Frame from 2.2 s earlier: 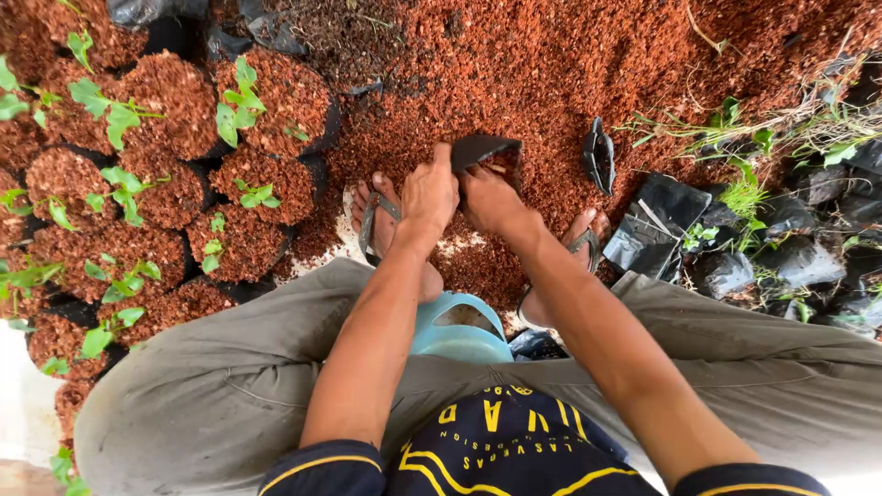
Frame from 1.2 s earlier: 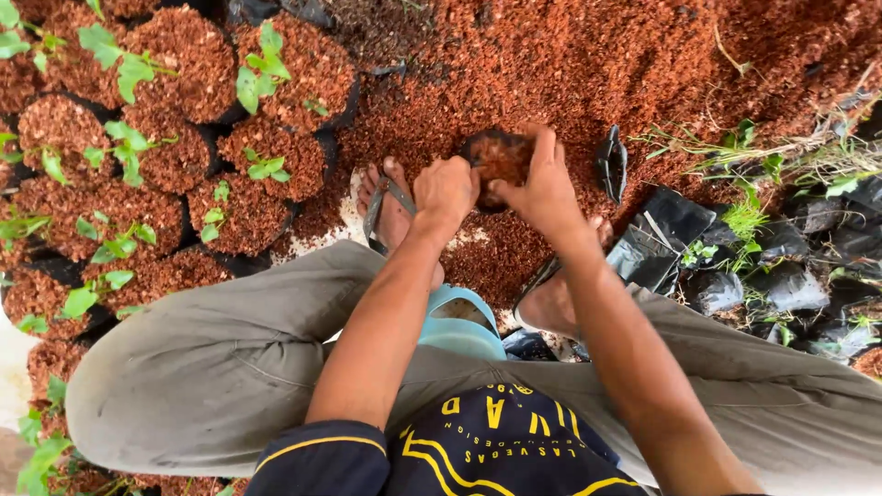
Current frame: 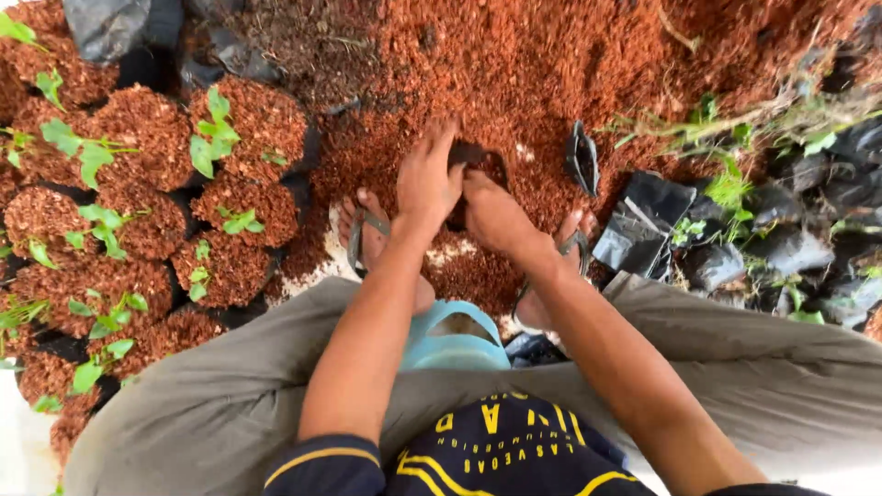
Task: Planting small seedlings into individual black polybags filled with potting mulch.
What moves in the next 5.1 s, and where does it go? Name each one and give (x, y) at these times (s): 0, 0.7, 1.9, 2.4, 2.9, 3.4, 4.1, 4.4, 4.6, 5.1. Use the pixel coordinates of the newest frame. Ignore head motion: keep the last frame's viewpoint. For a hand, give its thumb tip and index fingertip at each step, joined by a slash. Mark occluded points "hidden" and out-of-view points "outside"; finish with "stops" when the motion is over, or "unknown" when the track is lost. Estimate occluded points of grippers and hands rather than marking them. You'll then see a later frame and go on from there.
large black polybag with mulch: (477, 172) (489, 135) (498, 133) (484, 136) (493, 145) (495, 148) (490, 125) (509, 118) (472, 127) (482, 140)
small gray-black seedling polybag: (717, 266) (717, 266) (717, 266) (717, 266) (717, 266) (717, 266) (717, 266) (717, 266) (717, 266) (716, 177)
left hand: (459, 163)/(452, 125) (471, 131)/(457, 71) (473, 117)/(485, 113) (450, 99)/(455, 85) (445, 160)/(431, 133) (467, 199)/(459, 198) (457, 180)/(460, 174) (482, 177)/(471, 120) (451, 143)/(419, 111) (430, 100)/(420, 80)
right hand: (475, 204)/(460, 185) (447, 184)/(444, 159) (446, 160)/(453, 129) (480, 127)/(463, 110) (547, 82)/(541, 68) (489, 65)/(464, 36) (507, 145)/(499, 134) (524, 129)/(512, 114) (654, 105)/(669, 82) (685, 176)/(723, 189)

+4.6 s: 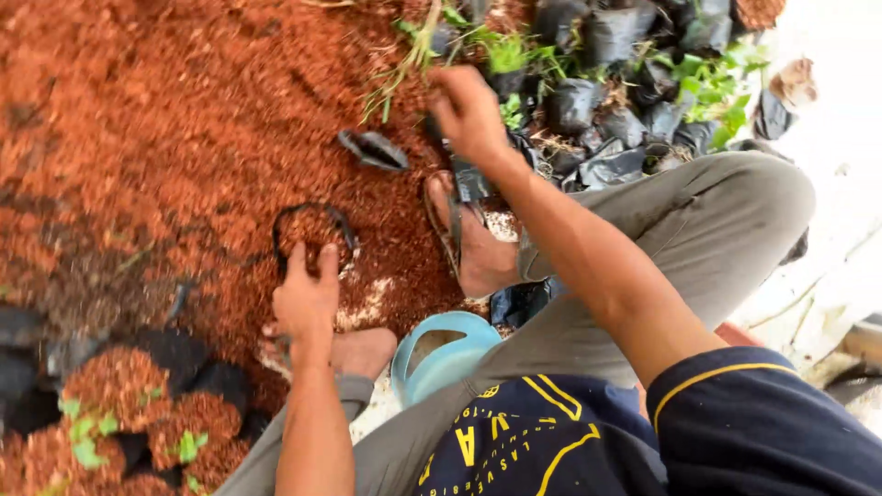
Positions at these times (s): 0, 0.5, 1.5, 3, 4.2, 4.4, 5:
large black polybag with mulch: (313, 237) (319, 244) hidden (338, 279) (399, 212) stops
green seedling with root ball: hidden hidden (287, 126) (214, 136) (406, 202) (388, 201) (389, 207)
small gray-black seedling polybag: (575, 106) (577, 76) (302, 205) (54, 297) (73, 302) stops
left hand: (327, 249)/(298, 243) (282, 239)/(268, 231) (280, 204)/(319, 185) outside/(38, 298) (409, 243)/(384, 222) (410, 247)/(391, 232) (390, 229)/(386, 226)
right hand: (438, 97)/(429, 76) (562, 91)/(602, 73) (349, 187)/(327, 159) (206, 149)/(207, 146) (419, 190)/(417, 188) (411, 209)/(407, 198) (403, 212)/(406, 200)

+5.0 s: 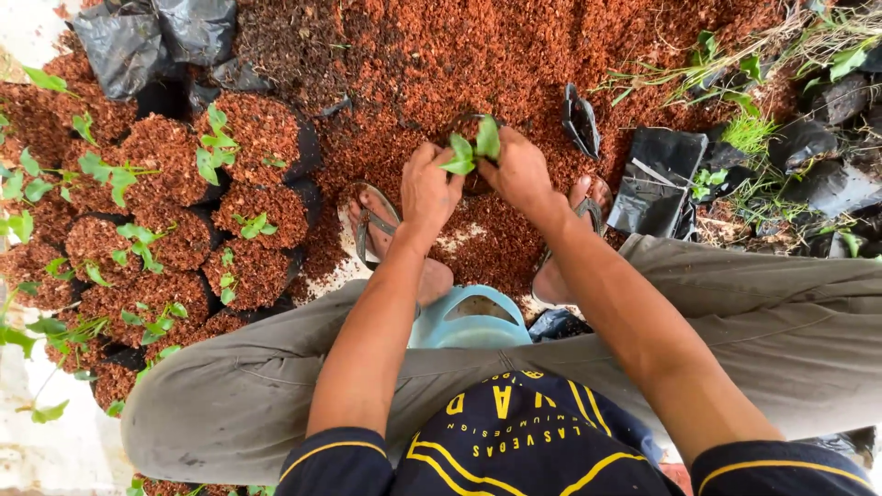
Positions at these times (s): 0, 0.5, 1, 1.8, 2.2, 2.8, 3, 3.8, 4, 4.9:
large black polybag with mulch: (473, 158) (466, 153) (459, 155) (469, 154) (471, 162) (458, 165) (460, 165) (459, 169) (457, 164) (459, 178)
green seedling with root ball: (471, 147) (475, 176) (498, 126) (445, 151) (441, 157) (432, 168) (437, 170) (446, 153) (439, 162) (449, 159)
empty flattened black polybag: (580, 121) (580, 121) (580, 121) (580, 121) (580, 121) (610, 148) (608, 132) stops
left hand: (459, 168)/(457, 164) (458, 179)/(459, 160) (464, 168)/(464, 156) (456, 165)/(451, 162) (453, 164)/(446, 166) (446, 169)/(441, 168) (451, 169)/(444, 169) (446, 171)/(443, 180) (445, 171)/(443, 178) (455, 179)/(457, 162)
right hand: (481, 160)/(490, 150) (495, 175)/(506, 161) (486, 179)/(474, 165) (468, 208)/(464, 199) (500, 161)/(511, 149) (628, 135)/(658, 120) (541, 83)/(545, 21) (462, 176)/(461, 131) (474, 189)/(454, 143) (511, 123)/(501, 91)

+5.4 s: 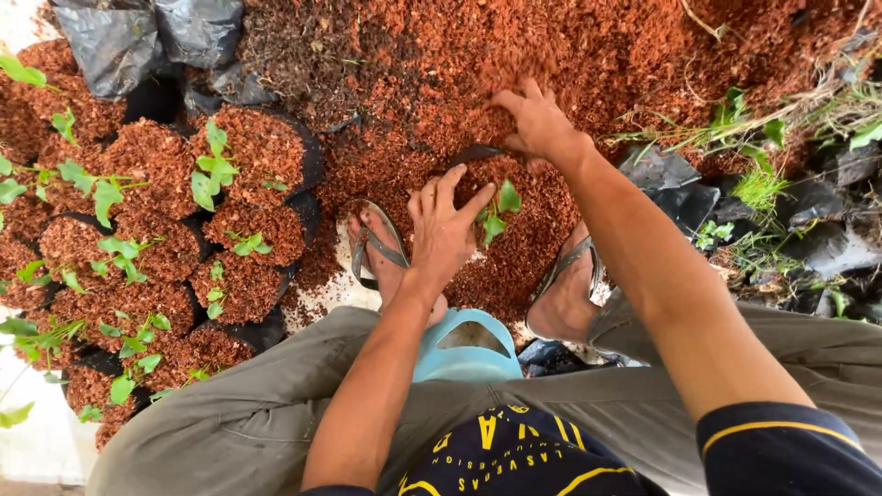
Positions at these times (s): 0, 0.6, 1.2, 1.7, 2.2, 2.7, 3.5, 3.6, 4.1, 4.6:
large black polybag with mulch: (482, 186) (490, 199) (503, 190) (495, 185) (496, 183) (497, 171) (492, 184) (486, 184) (475, 182) (507, 201)
green seedling with root ball: (499, 211) (500, 209) (496, 195) (507, 182) (503, 181) (498, 167) (489, 183) (489, 183) (470, 185) (489, 215)
left hand: (463, 227)/(493, 186) (477, 211)/(490, 196) (473, 215)/(476, 160) (475, 196)/(473, 156) (481, 194)/(474, 182) (484, 187)/(477, 209) (485, 218)/(458, 179) (486, 217)/(463, 182) (461, 196)/(441, 168) (493, 202)/(481, 206)
right hand: (512, 140)/(490, 102) (471, 179)/(460, 169) (523, 175)/(510, 164) (509, 183)/(500, 169) (527, 194)/(540, 160) (513, 204)/(506, 198) (564, 172)/(571, 109) (531, 210)/(540, 123) (524, 176)/(537, 155) (534, 197)/(537, 191)

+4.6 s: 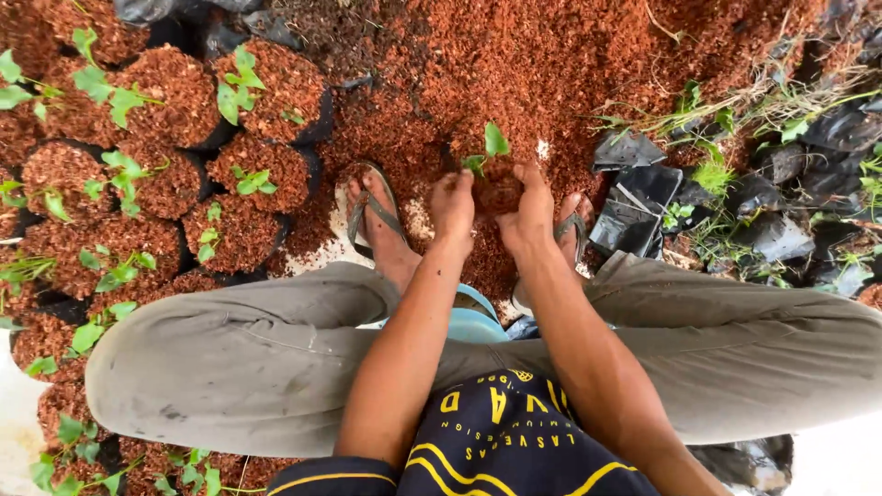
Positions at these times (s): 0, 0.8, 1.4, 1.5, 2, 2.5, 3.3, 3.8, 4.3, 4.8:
large black polybag with mulch: (488, 168) (485, 182) (474, 175) (477, 171) (475, 173) (475, 166) (482, 192) (476, 191) (472, 181) (473, 176)
green seedling with root ball: (488, 149) (488, 149) (488, 149) (488, 149) (475, 173) (487, 175) (479, 219) (476, 211) (464, 196) (462, 200)
left hand: (473, 169)/(460, 174) (456, 174)/(458, 139) (445, 170)/(439, 150) (445, 162)/(430, 140) (457, 180)/(453, 184) (455, 183)/(455, 192) (466, 164)/(473, 158) (465, 165)/(471, 151) (450, 154)/(463, 151) (451, 171)/(443, 120)
right hand: (515, 163)/(517, 158) (512, 164)/(502, 141) (495, 202)/(490, 176) (500, 203)/(493, 181) (488, 209)/(471, 193) (482, 191)/(477, 195) (505, 183)/(489, 181) (498, 204)/(496, 173) (481, 194)/(475, 188) (496, 185)/(512, 170)

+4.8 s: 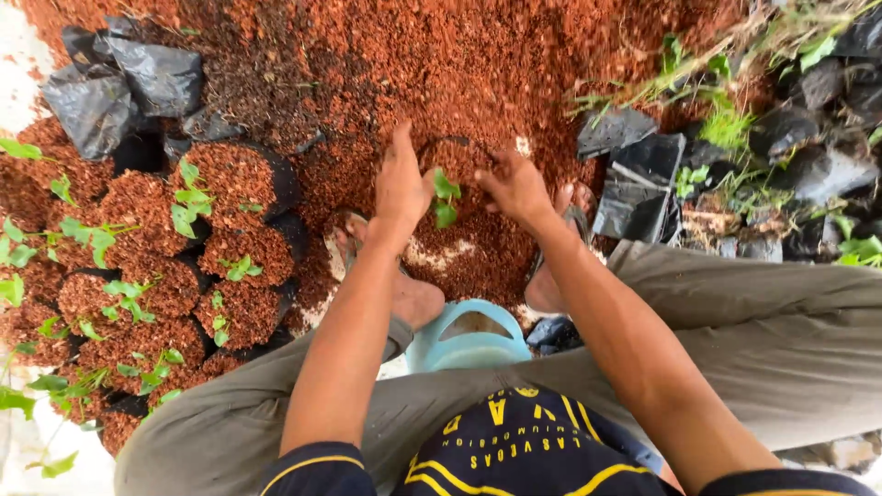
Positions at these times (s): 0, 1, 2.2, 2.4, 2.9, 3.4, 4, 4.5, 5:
green seedling with root ball: (445, 197) (456, 173) (451, 198) (452, 195) (448, 189) stops
left hand: (430, 171)/(413, 124) (442, 160)/(436, 141) (431, 150)/(436, 133) (438, 161)/(431, 141) (450, 201)/(428, 141) (447, 188)/(427, 144) (432, 183)/(401, 137) (401, 152)/(399, 126) (442, 220)/(442, 192)
right hand: (478, 177)/(493, 160) (453, 187)/(471, 145) (481, 152)/(479, 142) (495, 171)/(495, 149) (503, 215)/(514, 194) (479, 198)/(473, 175) (492, 254)/(483, 220) (446, 157)/(436, 147) (500, 173)/(484, 177)

